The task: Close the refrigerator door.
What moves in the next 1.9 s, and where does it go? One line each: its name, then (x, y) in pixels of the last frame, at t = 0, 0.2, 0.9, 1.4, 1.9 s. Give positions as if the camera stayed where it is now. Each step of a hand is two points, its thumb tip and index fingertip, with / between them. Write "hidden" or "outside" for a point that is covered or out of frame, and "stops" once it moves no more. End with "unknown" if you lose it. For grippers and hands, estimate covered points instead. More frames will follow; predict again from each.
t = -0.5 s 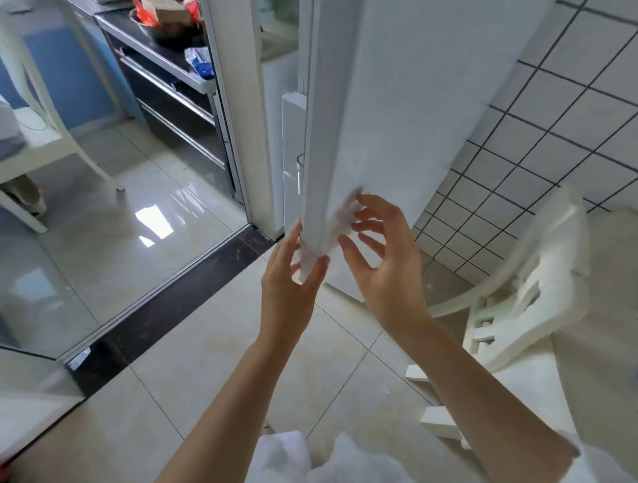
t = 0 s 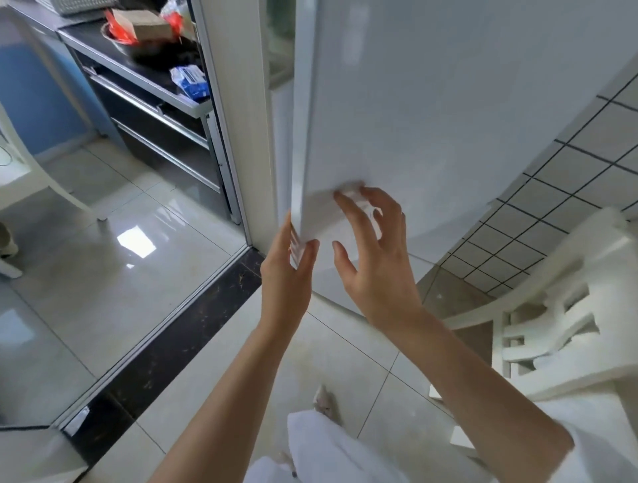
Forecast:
white refrigerator door: (434, 115) (405, 85) (409, 33) (415, 26) (418, 24)
left hand: (314, 240)/(296, 207) (295, 193)/(277, 166) (297, 96)/(288, 86) (310, 82)/(303, 72) (314, 85)/(307, 67)
right hand: (340, 240)/(341, 195) (324, 194)/(310, 160) (340, 108)/(316, 83) (353, 96)/(327, 68) (355, 87)/(329, 63)

